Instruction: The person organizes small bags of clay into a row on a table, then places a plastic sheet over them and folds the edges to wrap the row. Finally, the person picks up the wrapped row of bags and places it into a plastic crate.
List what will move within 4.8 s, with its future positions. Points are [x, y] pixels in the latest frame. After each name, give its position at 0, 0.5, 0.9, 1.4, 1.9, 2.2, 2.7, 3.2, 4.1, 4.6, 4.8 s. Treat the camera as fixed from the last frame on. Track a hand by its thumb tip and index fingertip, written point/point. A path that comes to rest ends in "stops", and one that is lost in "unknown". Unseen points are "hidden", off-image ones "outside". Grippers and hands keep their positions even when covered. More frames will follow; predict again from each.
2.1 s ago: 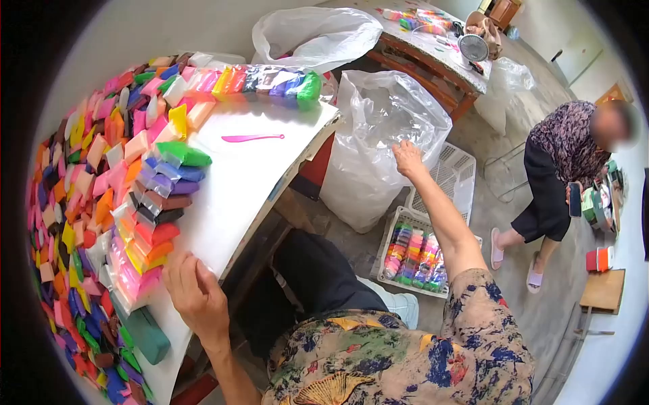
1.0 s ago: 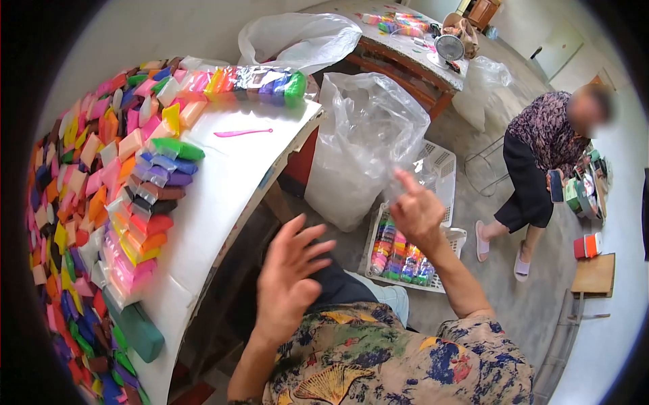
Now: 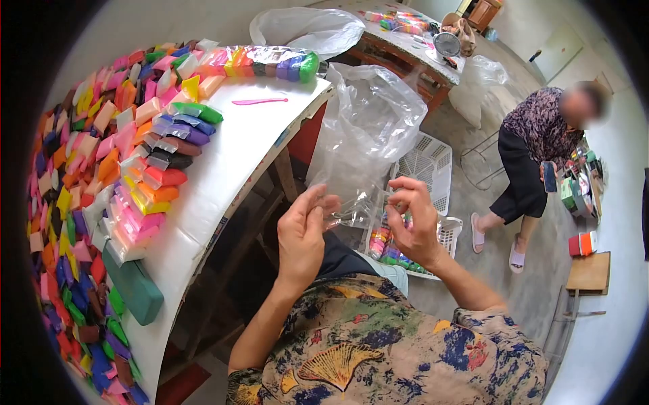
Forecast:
clear plastic wrapping bag: [355, 197] [350, 197] [354, 210] [245, 233] [199, 244] [199, 237] [201, 229] [210, 228] stops
left hand: [319, 205]/[325, 186] [332, 227]/[327, 201] [380, 283]/[373, 266] [308, 240]/[295, 209] [225, 230]/[196, 214] [216, 232]/[181, 209] [185, 238]/[149, 225] [209, 238]/[178, 228] [258, 182]/[233, 155] [255, 181]/[230, 156] [255, 182]/[226, 159]
right hand: [381, 213]/[393, 197] [366, 181]/[374, 173] [402, 178]/[403, 168] [318, 171]/[308, 167] [208, 197]/[202, 192] [215, 163]/[200, 143] [242, 133]/[247, 126] [250, 138]/[256, 127] [254, 137]/[265, 129] [261, 132]/[266, 116] [255, 123]/[258, 110]

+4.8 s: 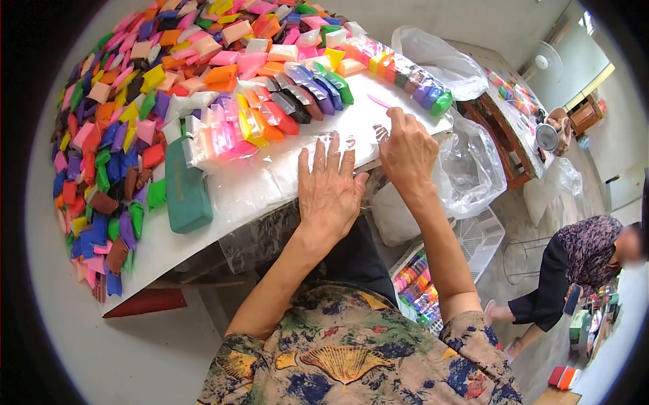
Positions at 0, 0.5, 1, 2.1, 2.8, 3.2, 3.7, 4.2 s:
clear plastic wrapping bag: [299, 185] [290, 192] [300, 193] [296, 188] [292, 191] [286, 193] [287, 182] [294, 179]
left hand: [362, 174]/[348, 140] [350, 172]/[337, 133] [297, 176]/[263, 162] [273, 181]/[226, 168] [335, 175]/[329, 144] stops
right hand: [386, 126]/[395, 117] [369, 181]/[371, 164] [353, 168]/[352, 142] [333, 164]/[352, 132] [340, 164]/[349, 135] [334, 171]/[339, 141] [346, 149]/[349, 127] [330, 91]/[332, 71]

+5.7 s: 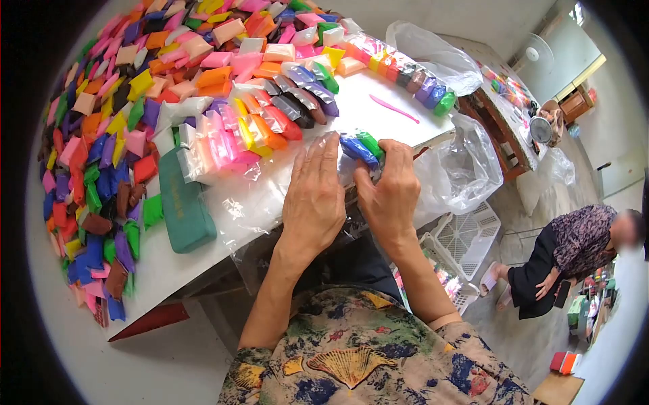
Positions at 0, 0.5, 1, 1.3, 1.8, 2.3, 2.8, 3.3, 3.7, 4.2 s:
green and blue clay packets: [363, 149] [365, 143] [371, 139] [374, 134] [380, 134] [372, 143] [359, 142] stops
purple and brown clay packets: [321, 106] [321, 106] [321, 106] [321, 106] [321, 106] [321, 106] [321, 106] [321, 101] [386, 167] [368, 160]
left hand: [335, 180]/[335, 137] [339, 183]/[342, 143] [347, 162]/[347, 137] [356, 162]/[352, 135] [360, 165]/[356, 138] [362, 165]/[354, 137] [362, 166]/[355, 139] [360, 167]/[355, 139] [355, 166]/[352, 137] [337, 160]/[339, 130]
right hand: [367, 166]/[382, 145] [359, 152]/[384, 145] [367, 149]/[390, 136] [371, 149]/[396, 129] [386, 155]/[393, 148] [396, 121]/[405, 114] [302, 106]/[329, 106] [325, 101]/[338, 94] [392, 176]/[401, 150] [368, 168]/[390, 143]

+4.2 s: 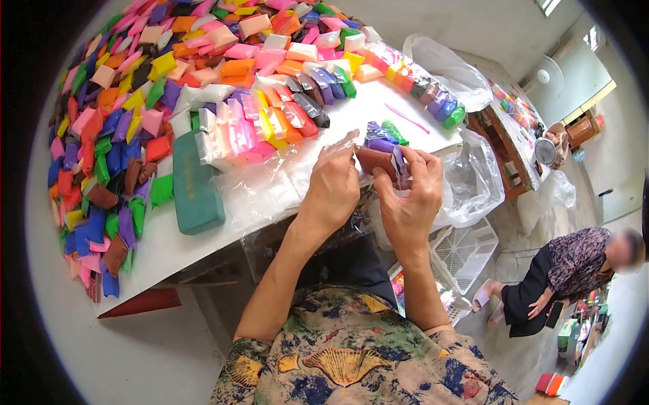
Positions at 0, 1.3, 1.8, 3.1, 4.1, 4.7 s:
purple and brown clay packets: [382, 161] [361, 139] stops
black and red clay packets: [311, 117] [311, 117] [311, 117] [316, 92] [364, 165] [350, 161]
left hand: [351, 160]/[355, 131] [350, 169]/[343, 134] [355, 173]/[346, 131] [355, 178]/[347, 144] [328, 174]/[339, 143] [322, 172]/[315, 138]
right hand: [381, 170]/[403, 148] [401, 148]/[418, 134] [417, 141]/[419, 131] [314, 103]/[336, 96] [366, 176]/[382, 155] [349, 175]/[371, 146]

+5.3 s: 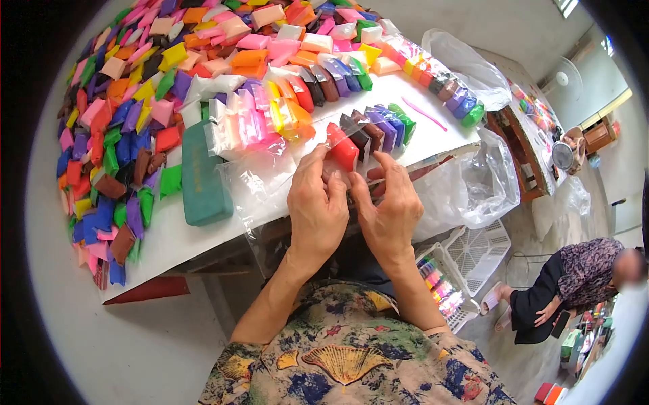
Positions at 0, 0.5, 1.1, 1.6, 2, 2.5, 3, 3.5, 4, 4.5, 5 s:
clear plastic wrapping bag: [309, 177] [314, 177] [305, 172] [304, 172] [299, 180] [298, 175] [297, 174] [298, 173] [305, 171] [307, 173] [296, 174]
black and red clay packets: [350, 143] [333, 144] stops
orange and yellow clay packets: [293, 120] [293, 120] [290, 121] [295, 120] [304, 92] [353, 170] [346, 169] [325, 171] [313, 151] stops
left hand: [335, 175]/[327, 149] [341, 175]/[332, 152] [344, 179]/[340, 154] [339, 184]/[337, 154] [336, 181]/[334, 152] [318, 175]/[325, 134] [319, 189]/[313, 141] [303, 185]/[295, 154] [303, 184]/[302, 160] [315, 176]/[305, 149] [330, 187]/[327, 160]
right hand: [354, 176]/[378, 154] [357, 162]/[368, 159] [277, 107]/[314, 103] [284, 119]/[311, 116] [299, 97]/[324, 92] [353, 178]/[360, 152] [348, 184]/[361, 152] [328, 185]/[344, 152] [319, 180]/[338, 155] [352, 158]/[359, 148] [238, 126]/[276, 120]

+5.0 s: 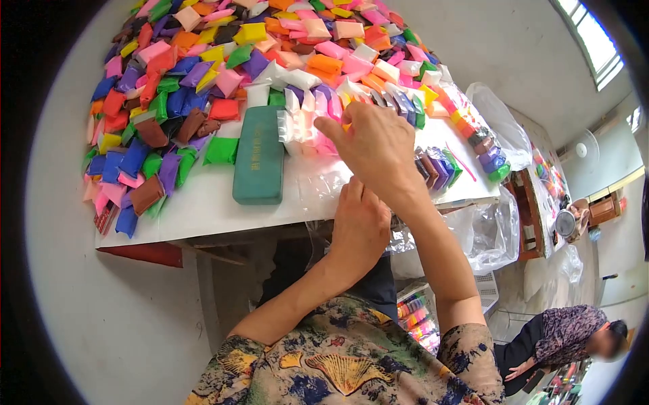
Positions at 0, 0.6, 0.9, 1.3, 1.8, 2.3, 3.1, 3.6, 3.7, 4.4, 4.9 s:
clear plastic wrapping bag: [355, 184] [340, 188] [342, 193] [360, 193] [366, 190] [370, 193] [371, 189] [351, 188] [357, 187] [336, 190] [370, 195]
pair of pink clay packets: [326, 136] [322, 130] [327, 131] [415, 192] [389, 189] [367, 189] [358, 169] hidden hidden hidden [361, 163]
white and peach clay packets: [297, 130] [297, 130] [297, 130] [297, 130] [297, 130] [297, 130] [297, 130] [297, 130] [294, 130] [314, 113] [379, 193]
left hand: [381, 204]/[386, 180] [385, 209]/[389, 182] [385, 206]/[387, 181] [360, 199]/[362, 156] [365, 199]/[359, 155] [348, 205]/[346, 173] [359, 203]/[345, 167] [358, 217]/[360, 180] [361, 217]/[367, 189] [354, 217]/[354, 178] [344, 212]/[345, 161]
right hand: [321, 124]/[352, 131] [321, 140]/[342, 142] [331, 133]/[347, 132] [416, 198]/[422, 181] [386, 200]/[396, 182] [370, 198]/[387, 185] [360, 197]/[372, 187] [311, 130]/[344, 132] [277, 129]/[322, 134] [315, 128]/[341, 126] [380, 202]/[382, 187]

